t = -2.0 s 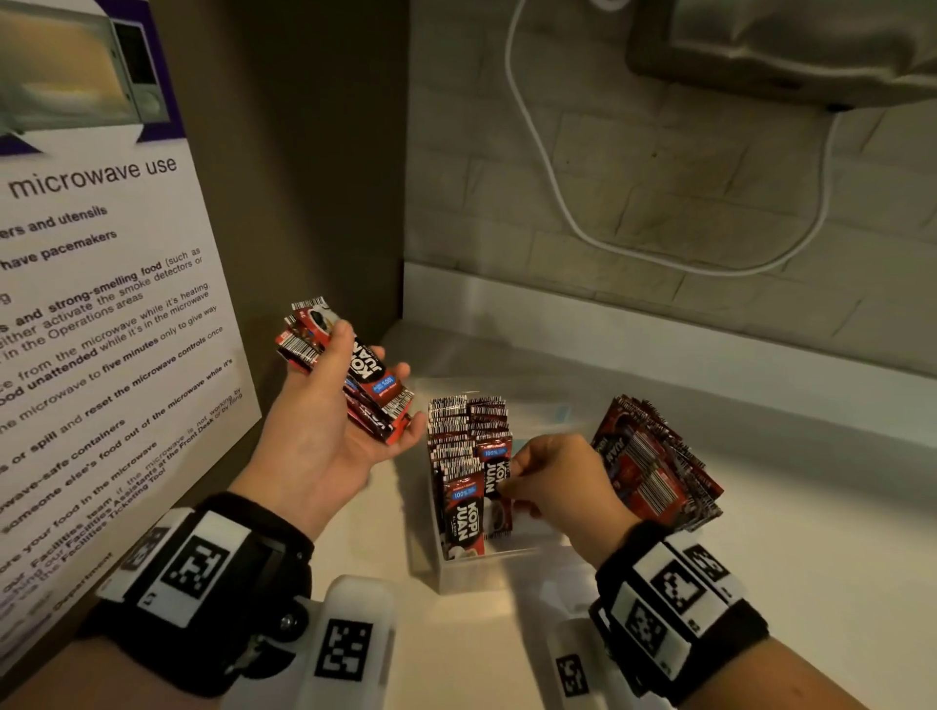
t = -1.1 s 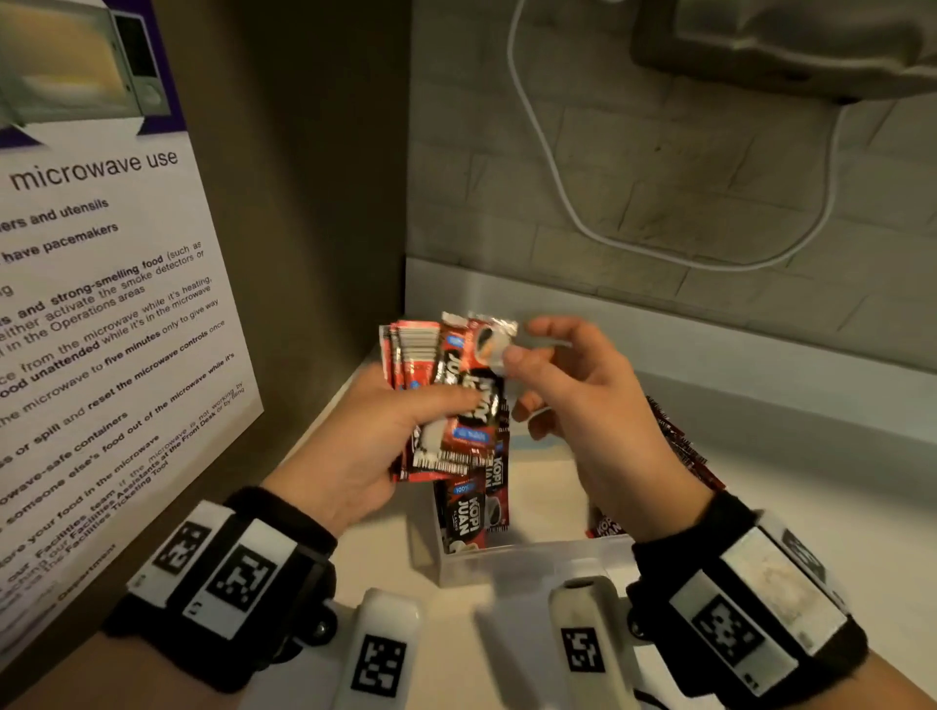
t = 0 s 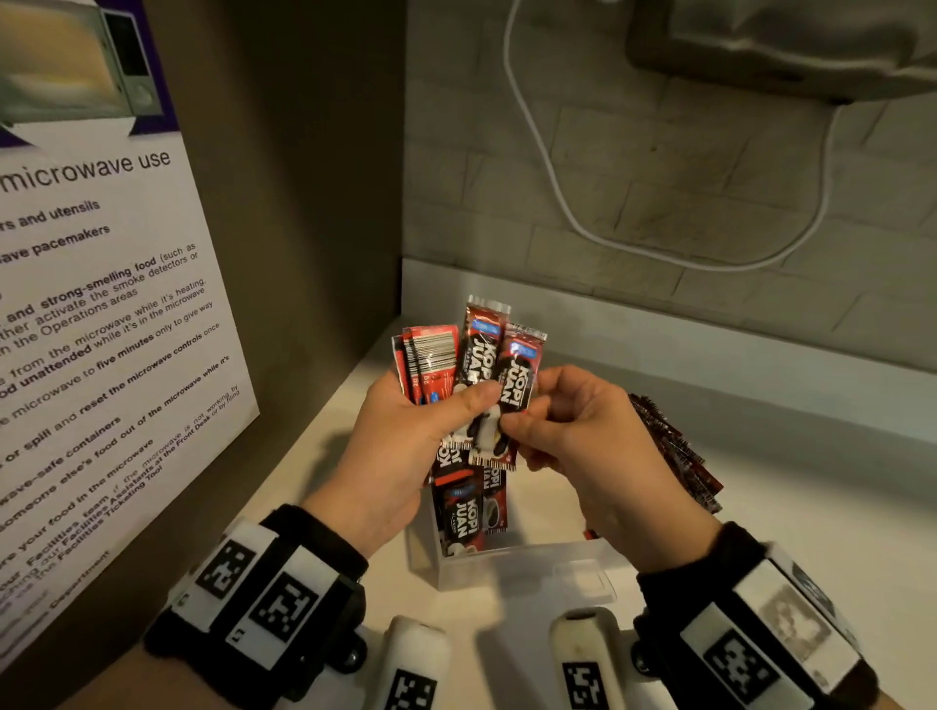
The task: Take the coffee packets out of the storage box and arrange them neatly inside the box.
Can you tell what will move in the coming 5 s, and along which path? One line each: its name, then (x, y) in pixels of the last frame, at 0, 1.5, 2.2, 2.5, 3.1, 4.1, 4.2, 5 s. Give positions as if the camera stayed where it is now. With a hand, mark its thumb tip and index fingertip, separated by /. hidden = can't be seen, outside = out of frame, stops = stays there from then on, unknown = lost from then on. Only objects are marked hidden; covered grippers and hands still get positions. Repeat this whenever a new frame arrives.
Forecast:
small bunch of red coffee packets: (447, 384) (389, 462) (405, 425) (401, 401) (387, 426) (433, 427) (438, 427) (413, 462)
red Kopi Juan coffee packet: (511, 395) (471, 510) (465, 515) (465, 515) (465, 515) (465, 515) (465, 515) hidden
red Kopi Juan coffee packet: hidden hidden (512, 373) (484, 405) (517, 489) (503, 506) (503, 506) hidden
red Kopi Juan coffee packet: hidden hidden hidden (415, 403) (397, 427) (456, 459) (463, 462) (511, 496)
left hand: (500, 396)/(496, 361) (462, 469)/(432, 434) (448, 377)/(457, 386) (464, 390)/(450, 361) (414, 381)/(418, 389) (493, 427)/(492, 409) (497, 443)/(493, 417) (475, 530)/(428, 437)
right hand: (499, 425)/(511, 403) (496, 483)/(503, 461) (560, 353)/(554, 363) (487, 456)/(497, 390) (529, 486)/(531, 490) (497, 385)/(498, 390) (490, 398)/(492, 400) (522, 499)/(519, 495)

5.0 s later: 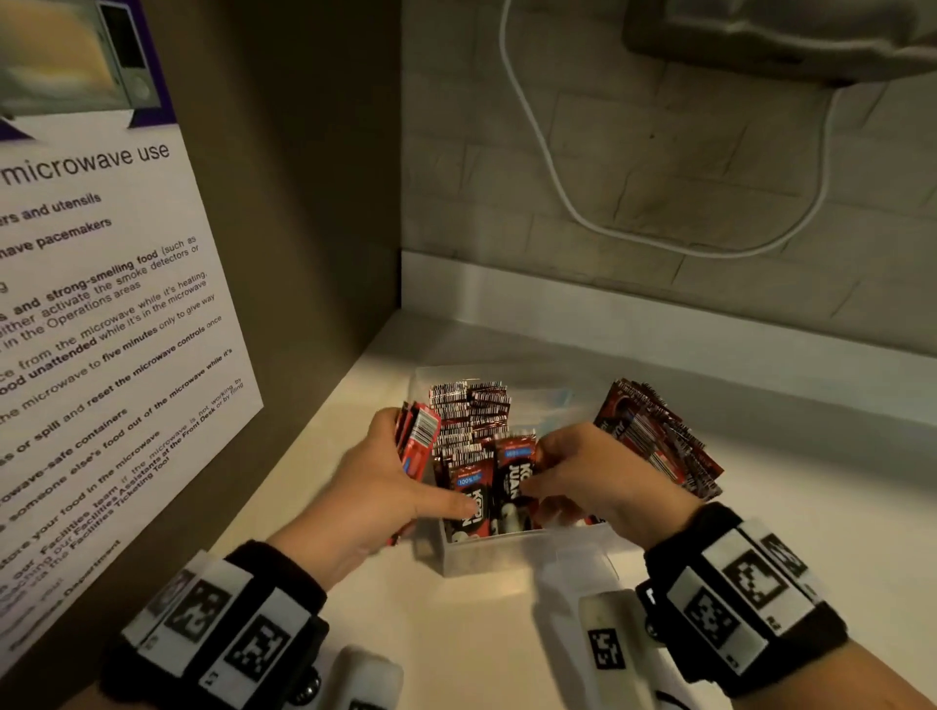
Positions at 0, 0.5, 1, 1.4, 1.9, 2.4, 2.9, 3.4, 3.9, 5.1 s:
small bunch of red coffee packets: (416, 451) (418, 459) (408, 464) (407, 428) (389, 399) (421, 382) (393, 457) (405, 471) (388, 432) (415, 392)
red Kopi Juan coffee packet: hidden hidden hidden (411, 428) (491, 371) (497, 402) (531, 423) (523, 417) stops
left hand: (479, 517)/(431, 427) (457, 492)/(438, 443) (471, 494)/(440, 441) (433, 401)/(442, 393) (433, 350)/(423, 354) (479, 386)/(446, 345) (412, 439)/(412, 437) (427, 481)/(430, 456) (404, 417)/(409, 399) (484, 401)/(448, 359)
right hand: (524, 486)/(521, 483) (487, 515)/(482, 485) (491, 510)/(491, 486) (508, 391)/(516, 373) (513, 398)/(527, 373) (503, 415)/(503, 404) (532, 435)/(525, 431) (508, 433)/(513, 432) (552, 386)/(566, 387) (551, 353)/(564, 346)

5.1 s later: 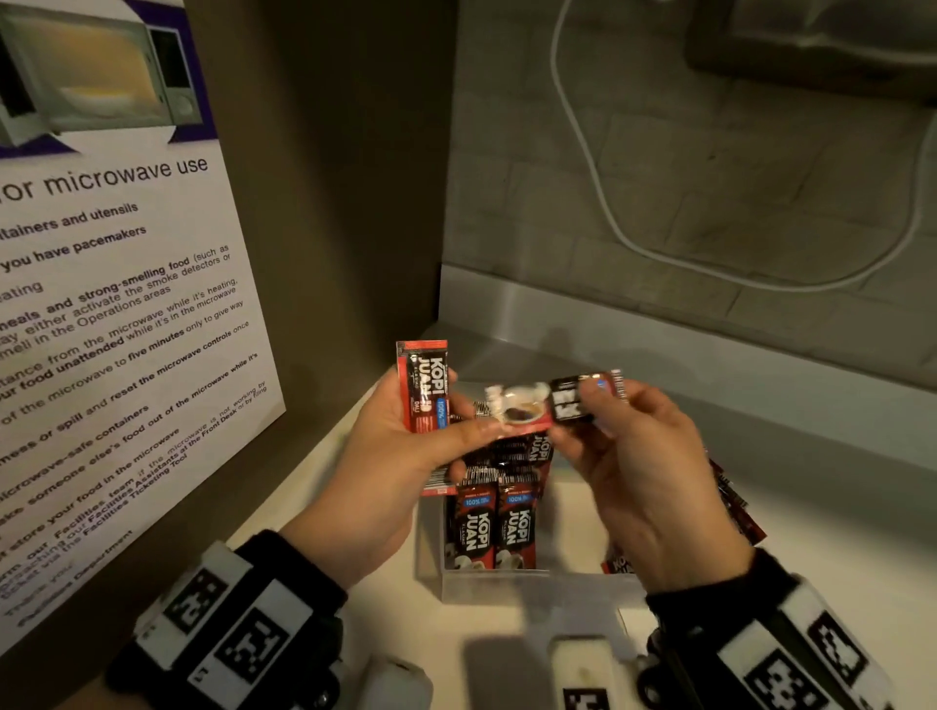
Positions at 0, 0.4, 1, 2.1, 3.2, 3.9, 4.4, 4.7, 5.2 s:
small bunch of red coffee packets: (426, 413) (403, 468) (413, 482) (416, 412) hidden hidden hidden hidden hidden
large stack of red coffee packets: (731, 505) (731, 505) (731, 505) (731, 505) (731, 505) (731, 505) (731, 505) (731, 505) (706, 485)
red Kopi Juan coffee packet: (553, 401) (586, 445) (553, 454) (544, 451) hidden hidden hidden hidden hidden
left hand: (496, 429)/(464, 382) (439, 435)/(435, 450) (447, 441)/(449, 464) (431, 398)/(457, 371) (456, 560)/(479, 437) (457, 557)/(482, 436) (454, 563)/(463, 428) (472, 514)/(466, 413) (733, 561)/(629, 413)
right hand: (575, 384)/(590, 378) (597, 453)/(605, 415) (544, 465)/(562, 449) (571, 381)/(585, 384) (556, 489)/(564, 472) (535, 467)/(547, 480) (537, 465)/(573, 461) (641, 391)/(655, 389) (728, 403)/(681, 388)

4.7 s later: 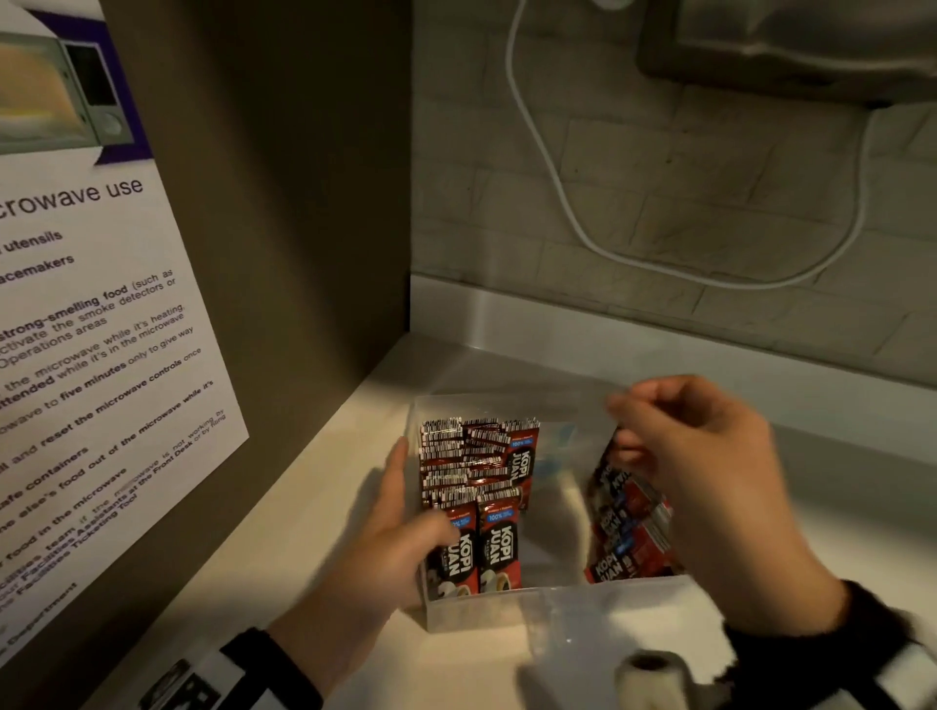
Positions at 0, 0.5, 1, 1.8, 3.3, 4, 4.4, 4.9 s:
large stack of red coffee packets: (632, 520) (673, 491) (671, 496) (662, 506) (650, 494) (615, 525) stops
small bunch of red coffee packets: hidden hidden hidden hidden hidden (599, 443) (556, 409) (532, 397)
red Kopi Juan coffee packet: hidden hidden hidden hidden hidden hidden (571, 375) (573, 347)
left hand: (449, 534)/(438, 430) (709, 564)/(601, 418) (670, 543)/(631, 457) (633, 493)/(630, 465) (625, 480)/(606, 446) (609, 412)/(621, 396) (585, 375)/(594, 370) (575, 365)/(588, 357)
right hand: (611, 399)/(624, 397) (695, 406)/(650, 391) (679, 418)/(633, 415) (647, 448)/(627, 406) (644, 541)/(649, 418) (652, 452)/(703, 415) (573, 446)/(546, 415) (553, 395)/(551, 374)

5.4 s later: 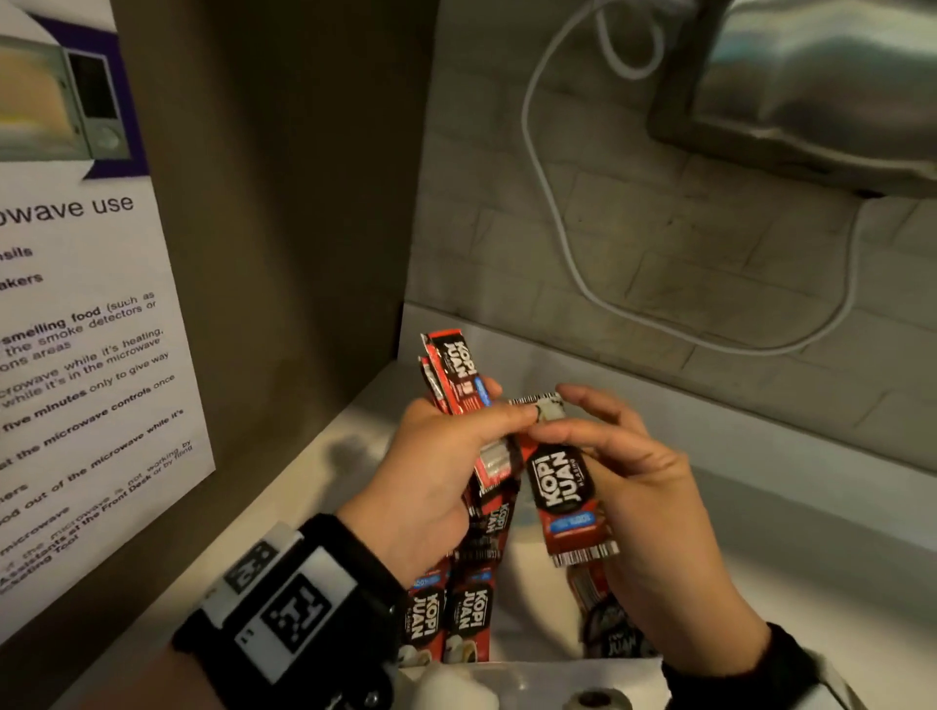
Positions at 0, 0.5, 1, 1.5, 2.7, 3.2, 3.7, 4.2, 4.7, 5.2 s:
small bunch of red coffee packets: (464, 417) (467, 439) (378, 436) (339, 516) (443, 505) (446, 482) (407, 470) (422, 472) (427, 483) (421, 486)
red Kopi Juan coffee packet: (564, 480) (560, 428) (597, 462) (503, 527) hidden hidden hidden hidden hidden hidden
red Kopi Juan coffee packet: (468, 410) (471, 434) (382, 428) (343, 514) (468, 531) (526, 494) (520, 531) (499, 521) (491, 527) (491, 527)
red Kopi Juan coffee packet: hidden hidden hidden hidden hidden (456, 474) (414, 462) (428, 466) (463, 480) (524, 476)
left hand: (542, 412)/(514, 392) (536, 455)/(506, 421) (405, 390)/(415, 399) (366, 471)/(373, 475) (499, 507)/(511, 495) (525, 518)/(492, 471) (448, 424)/(449, 442) (463, 431)/(462, 447) (488, 460)/(489, 459) (487, 490)/(484, 481)
right hand: (545, 459)/(539, 437) (577, 440)/(593, 420) (585, 469)/(575, 458) (499, 547)/(514, 546) (514, 489)/(499, 466) (523, 493)/(533, 479) (531, 541)/(523, 538) (513, 545)/(512, 544) (549, 495)/(550, 497) (557, 490)/(582, 493)

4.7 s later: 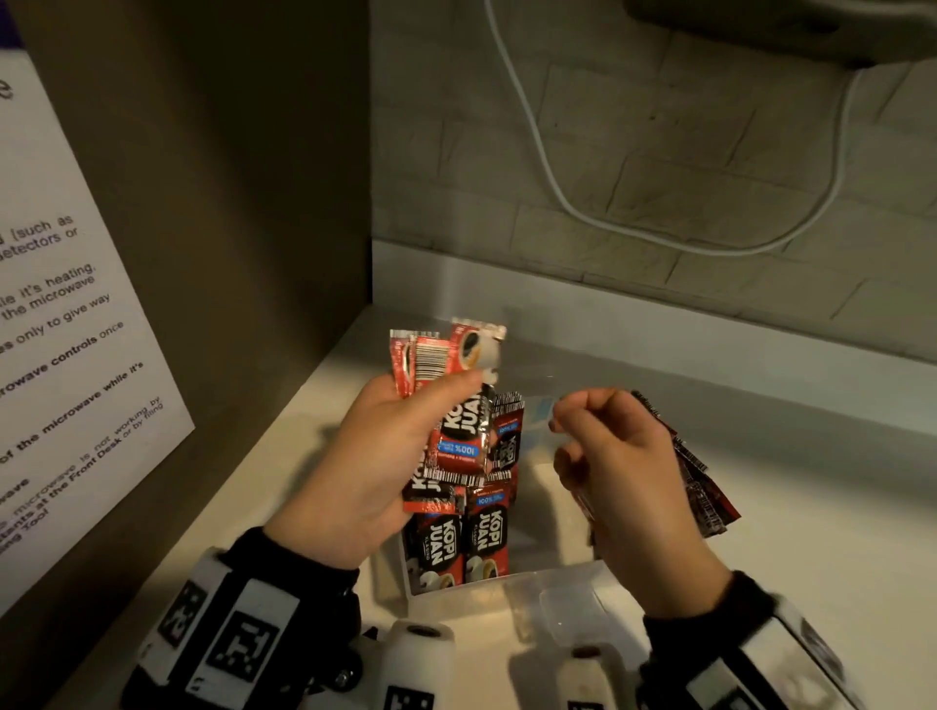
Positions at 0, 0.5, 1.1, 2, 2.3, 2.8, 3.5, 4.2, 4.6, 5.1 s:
small bunch of red coffee packets: (430, 410) (425, 412) (403, 411) (407, 424) (388, 404) (387, 404) (394, 408) (388, 405) (377, 400) (378, 398)
red Kopi Juan coffee packet: (468, 403) (534, 389) (560, 421) (540, 443) (527, 450) (503, 449) stops
left hand: (492, 377)/(493, 378) (494, 409)/(492, 398) (460, 371)/(467, 377) (459, 378)/(464, 389) (432, 353)/(443, 364) (429, 353)/(440, 362) (437, 353)/(448, 365) (431, 352)/(441, 361) (420, 344)/(431, 353) (419, 342)/(434, 356)
right hand: (554, 410)/(556, 412) (565, 402)/(593, 399) (558, 449)/(541, 446) (560, 484)/(551, 489) (539, 487)/(523, 487) (503, 481)/(519, 472) (503, 468)/(499, 476) (522, 475)/(538, 443) (409, 571)/(442, 515) (407, 563)/(448, 499)

